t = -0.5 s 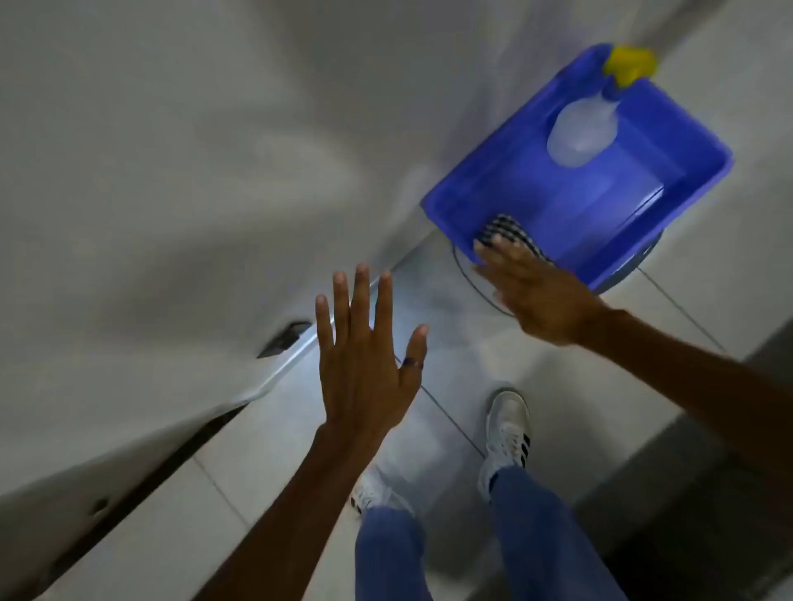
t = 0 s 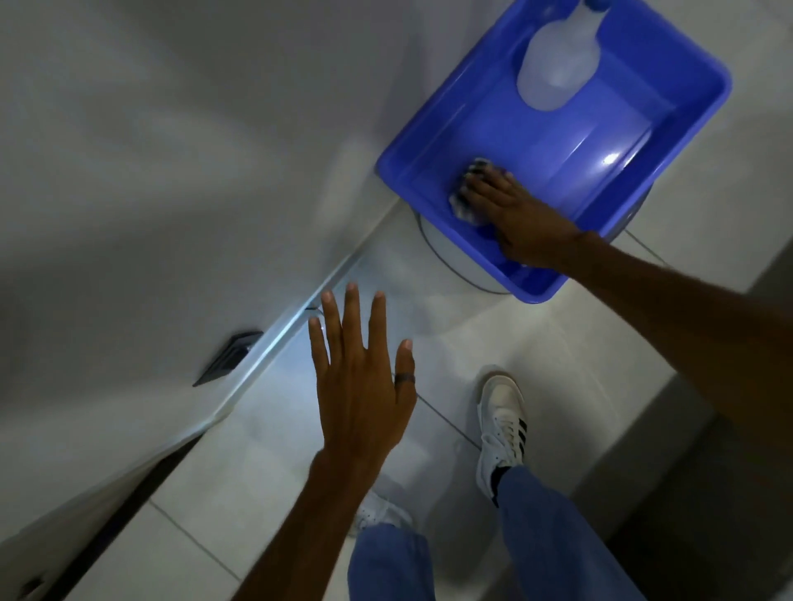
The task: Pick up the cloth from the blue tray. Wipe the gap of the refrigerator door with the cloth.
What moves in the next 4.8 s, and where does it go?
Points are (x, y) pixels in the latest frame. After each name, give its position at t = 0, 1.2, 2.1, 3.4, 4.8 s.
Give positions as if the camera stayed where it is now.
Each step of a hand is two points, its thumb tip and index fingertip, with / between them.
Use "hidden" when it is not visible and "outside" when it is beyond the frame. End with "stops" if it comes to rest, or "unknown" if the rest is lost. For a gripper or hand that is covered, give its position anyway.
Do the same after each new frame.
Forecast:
black and white checkered cloth: (475, 193) (368, 245) (357, 255) (274, 361) (332, 286)
left hand: (406, 340)/(372, 294) (332, 286)/(341, 247) (324, 286)/(341, 255) (272, 351)/(280, 313) (299, 325)/(305, 280)
right hand: (503, 229)/(469, 182) (356, 249)/(384, 236) (344, 262)/(368, 245) (246, 372)/(289, 344) (321, 290)/(347, 273)

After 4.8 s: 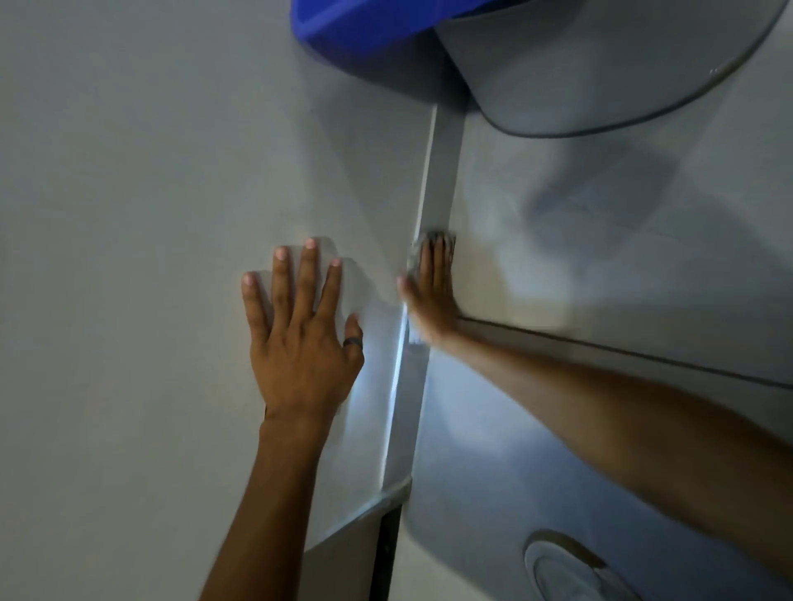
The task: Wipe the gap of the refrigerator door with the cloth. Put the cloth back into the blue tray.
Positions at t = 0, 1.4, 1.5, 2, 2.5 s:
black and white checkered cloth: (420, 266) (436, 160) (436, 207) (477, 333) outside
left hand: (353, 312)/(326, 251) (394, 280)/(364, 223) (390, 284)/(362, 229) (384, 331)/(364, 261) (391, 92)/(341, 61)
right hand: (402, 275)/(432, 243) (424, 171)/(445, 145) (431, 216)/(442, 182) (462, 324)/(469, 298) outside

